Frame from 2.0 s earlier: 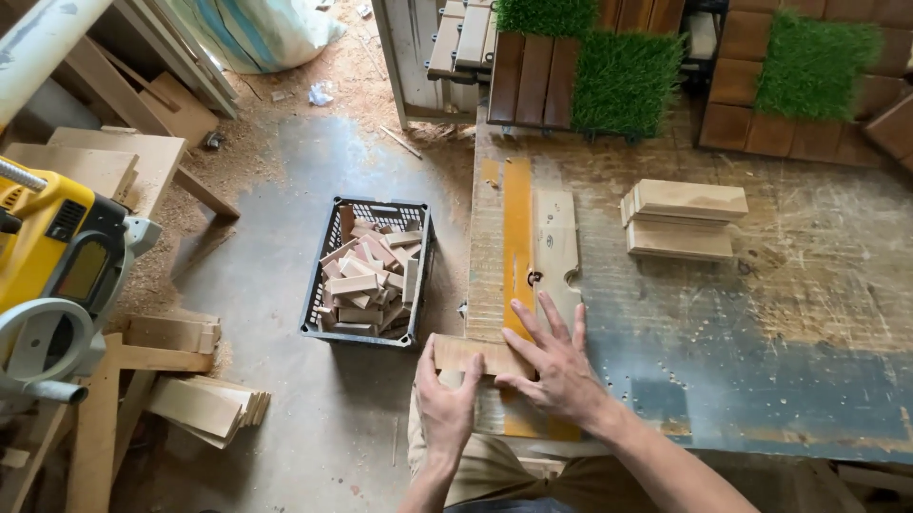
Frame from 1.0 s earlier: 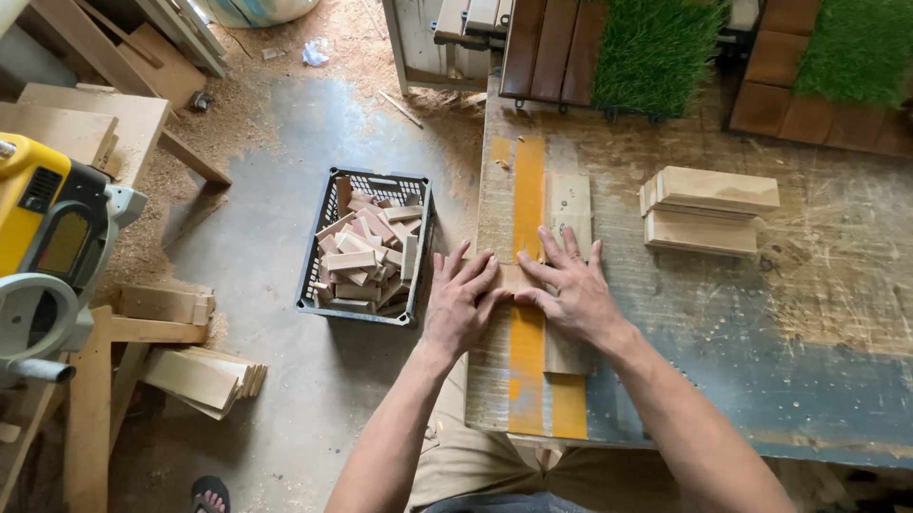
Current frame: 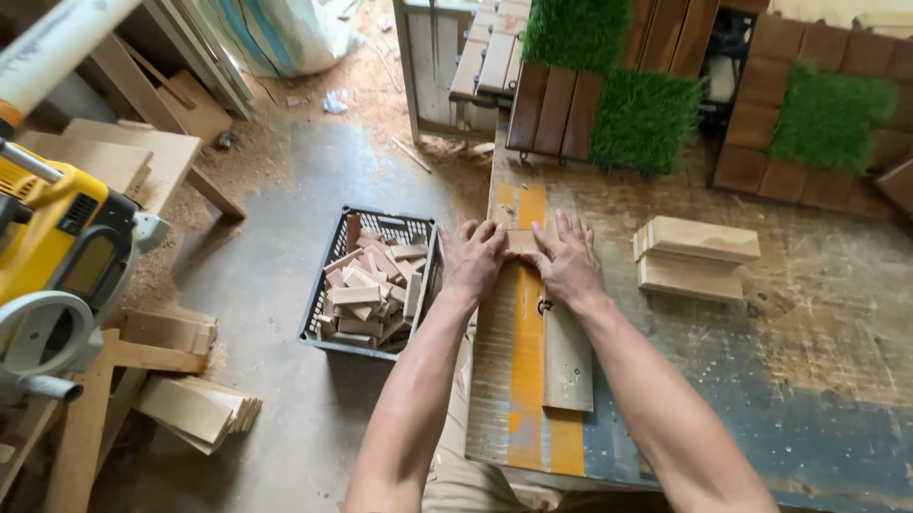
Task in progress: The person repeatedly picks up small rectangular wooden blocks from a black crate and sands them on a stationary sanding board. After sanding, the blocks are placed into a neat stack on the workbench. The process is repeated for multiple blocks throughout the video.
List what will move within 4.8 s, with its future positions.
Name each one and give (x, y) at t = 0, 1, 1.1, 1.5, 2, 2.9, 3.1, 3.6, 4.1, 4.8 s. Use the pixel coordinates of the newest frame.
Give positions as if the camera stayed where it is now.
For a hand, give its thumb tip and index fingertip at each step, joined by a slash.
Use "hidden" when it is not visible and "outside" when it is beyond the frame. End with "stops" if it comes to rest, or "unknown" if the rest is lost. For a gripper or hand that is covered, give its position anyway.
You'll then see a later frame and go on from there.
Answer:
pale wooden block: (519, 242) (427, 399) (415, 403) (392, 403) hidden hidden hidden hidden hidden hidden
pale wooden block: (690, 275) (690, 275) (690, 275) (690, 275) (690, 275) (691, 281) (696, 313) (651, 369) (584, 407) (491, 367)
left hand: (509, 253)/(506, 227) (416, 415)/(417, 383) (405, 420)/(406, 388) (358, 445)/(362, 420) (327, 371)/(325, 370) (671, 313)/(645, 267) (667, 343)/(655, 298) (607, 373)/(564, 313) (529, 415)/(533, 415) (460, 360)/(440, 338)
right hand: (523, 255)/(531, 226) (483, 325)/(467, 335) (451, 371)/(439, 339) (421, 366)/(418, 350) (501, 348)/(497, 315) (711, 313)/(740, 286) (718, 344)/(750, 320) (685, 400)/(733, 354) (632, 418)/(631, 407) (512, 395)/(525, 352)

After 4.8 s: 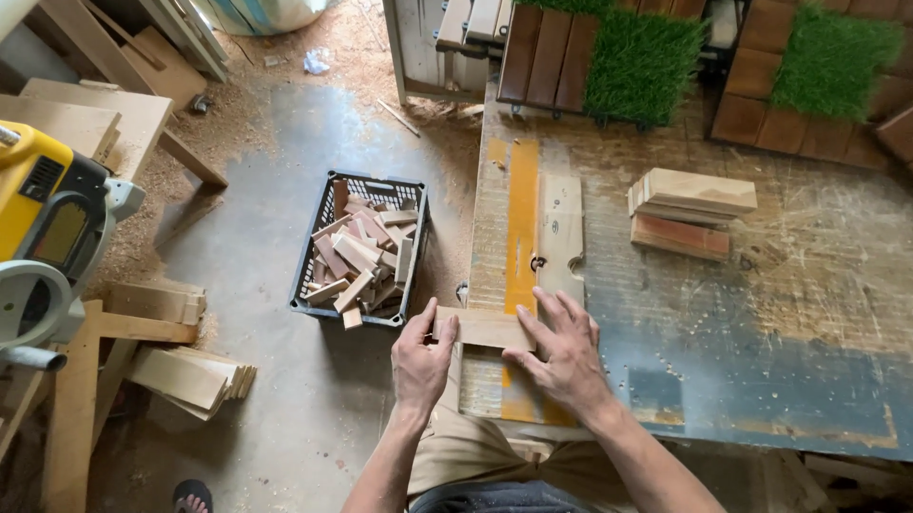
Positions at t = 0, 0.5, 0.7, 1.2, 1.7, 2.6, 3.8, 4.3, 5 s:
pale wooden block: (485, 328) (506, 311) (509, 278) (511, 258) (515, 226) (513, 219) (511, 286) (510, 260) (511, 253)
left hand: (454, 321)/(433, 300) (498, 322)/(498, 302) (501, 290)/(499, 269) (503, 271)/(502, 250) (506, 236)/(506, 218) (511, 245)/(508, 218) (513, 301)/(504, 271) (511, 275)/(502, 245) (509, 267)/(504, 238)
right hand: (505, 355)/(519, 313) (514, 329)/(520, 301) (514, 293)/(518, 276) (515, 275)/(518, 255) (518, 240)/(520, 221) (567, 256)/(578, 216) (513, 306)/(519, 274) (515, 281)/(517, 248) (519, 272)/(516, 240)

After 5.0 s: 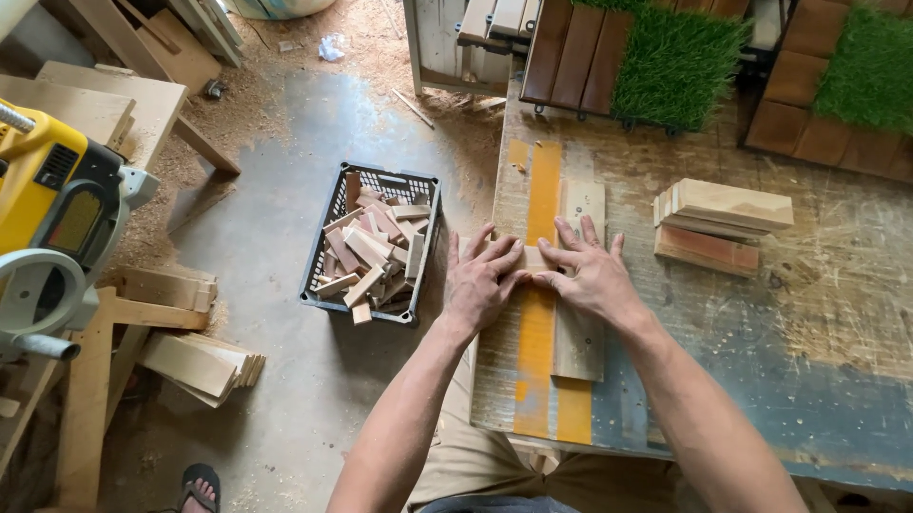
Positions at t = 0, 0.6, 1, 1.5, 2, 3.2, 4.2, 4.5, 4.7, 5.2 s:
pale wooden block: (531, 259) (529, 242) (532, 201) (533, 334) (568, 338) (458, 364) (416, 364) (439, 369) (409, 353) (400, 358)
left hand: (528, 274)/(524, 244) (532, 252)/(526, 224) (533, 216)/(530, 197) (546, 333)/(558, 368) (534, 391)/(530, 327) (389, 415)/(368, 373) (370, 371)/(389, 349) (389, 374)/(404, 356) (342, 357)/(359, 340) (331, 365)/(346, 353)
right hand: (538, 280)/(536, 245) (547, 242)/(537, 223) (566, 214)/(568, 191) (580, 338)/(569, 308) (647, 368)/(642, 330) (482, 426)/(493, 374) (432, 448)/(443, 403) (443, 411)/(439, 421) (443, 409)/(425, 404) (421, 421)/(411, 416)

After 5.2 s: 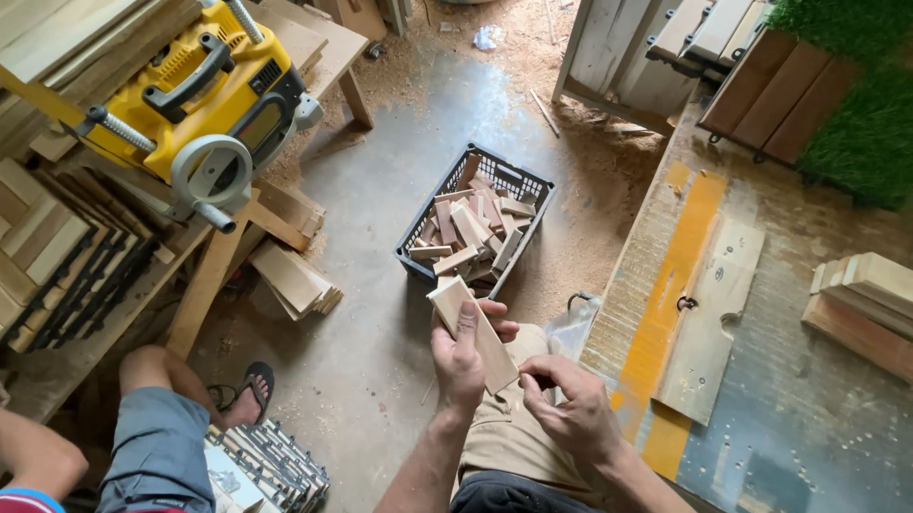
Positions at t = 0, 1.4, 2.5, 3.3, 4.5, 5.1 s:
pale wooden block: (474, 335) (476, 231) stops
reddish wooden block: (862, 336) (862, 336) (861, 332) (608, 326) (650, 281) (661, 252)
left hand: (467, 301)/(474, 298) (452, 254)/(454, 267) (837, 379)/(826, 311) (590, 331)/(574, 295) (643, 294)/(646, 272) (655, 263)/(656, 244)
right hand: (526, 381)/(519, 373) (597, 366)/(595, 341) (868, 367)/outside (637, 368)/(658, 338) (656, 300)/(668, 280) (667, 270)/(677, 249)

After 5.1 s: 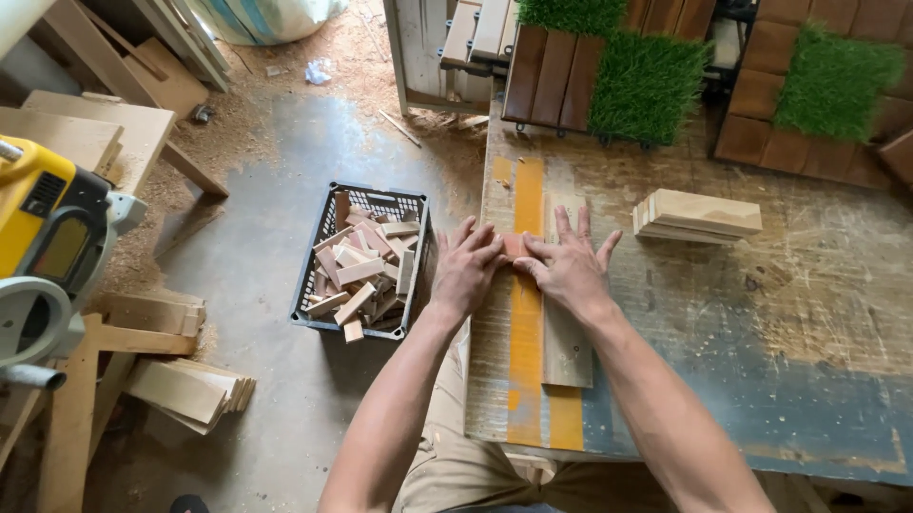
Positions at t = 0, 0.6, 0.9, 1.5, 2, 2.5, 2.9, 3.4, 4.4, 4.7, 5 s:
reddish wooden block: (512, 247) (511, 244) (504, 340) (486, 364) (503, 348) (507, 296) (509, 279) (514, 219) (437, 359) (424, 368) (433, 365)
left hand: (509, 259)/(505, 241) (516, 260)/(513, 244) (508, 345)/(490, 311) (405, 322)/(408, 318) (497, 364)/(490, 327) (501, 306)/(492, 277) (503, 288)/(493, 261) (507, 227)/(499, 203) (403, 359)/(430, 389) (357, 398)/(371, 374) (367, 398)/(373, 370)
right hand: (519, 263)/(522, 240) (560, 273)/(568, 237) (512, 376)/(526, 324) (502, 389)/(506, 345) (516, 367)/(516, 329) (518, 309)/(522, 280) (519, 290)/(521, 263) (523, 227)/(524, 202) (459, 361)/(451, 308) (454, 365)/(448, 339) (460, 371)/(459, 317)

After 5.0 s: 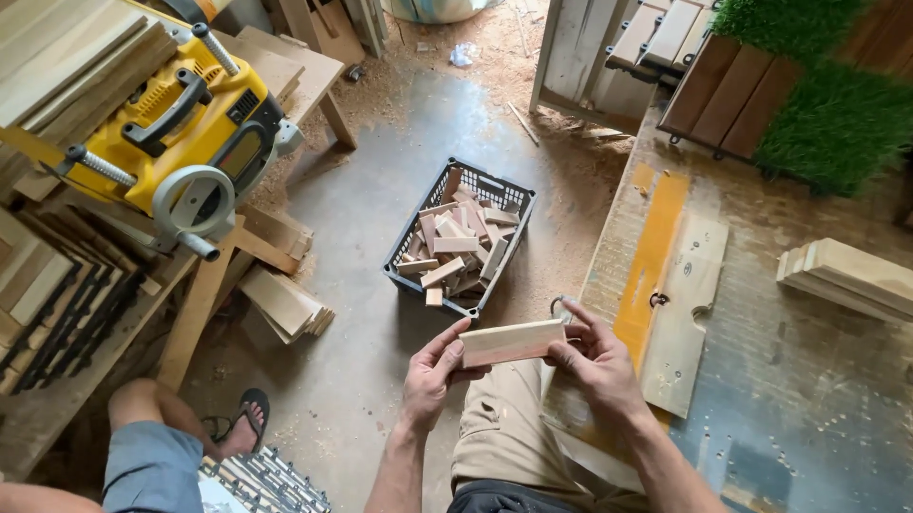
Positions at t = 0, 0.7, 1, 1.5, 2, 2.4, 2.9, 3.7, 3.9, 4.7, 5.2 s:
reddish wooden block: (512, 343) (513, 349) (497, 362) (458, 243) (464, 219) stops
pale wooden block: (866, 271) (866, 271) (866, 271) (866, 271) (866, 271) (866, 271) (867, 280) (585, 348) (591, 349) (629, 301) (634, 287)
left hand: (462, 344)/(471, 323) (472, 379)/(463, 328) (480, 374)/(463, 362) (447, 272)/(440, 275) (515, 338)/(508, 326) (761, 357)/(769, 330) (819, 323)/(819, 260) (548, 329)/(544, 308) (567, 326)/(567, 316) (620, 307)/(621, 282) (625, 292)/(626, 268)
right hand: (555, 348)/(564, 300) (554, 357)/(557, 310) (542, 364)/(540, 337) (541, 362)/(536, 349) (560, 365)/(557, 351) (859, 346)/(886, 331) (885, 335)/outside (634, 365)/(641, 343) (613, 365)/(631, 337) (622, 314)/(639, 285) (625, 299)/(643, 269)

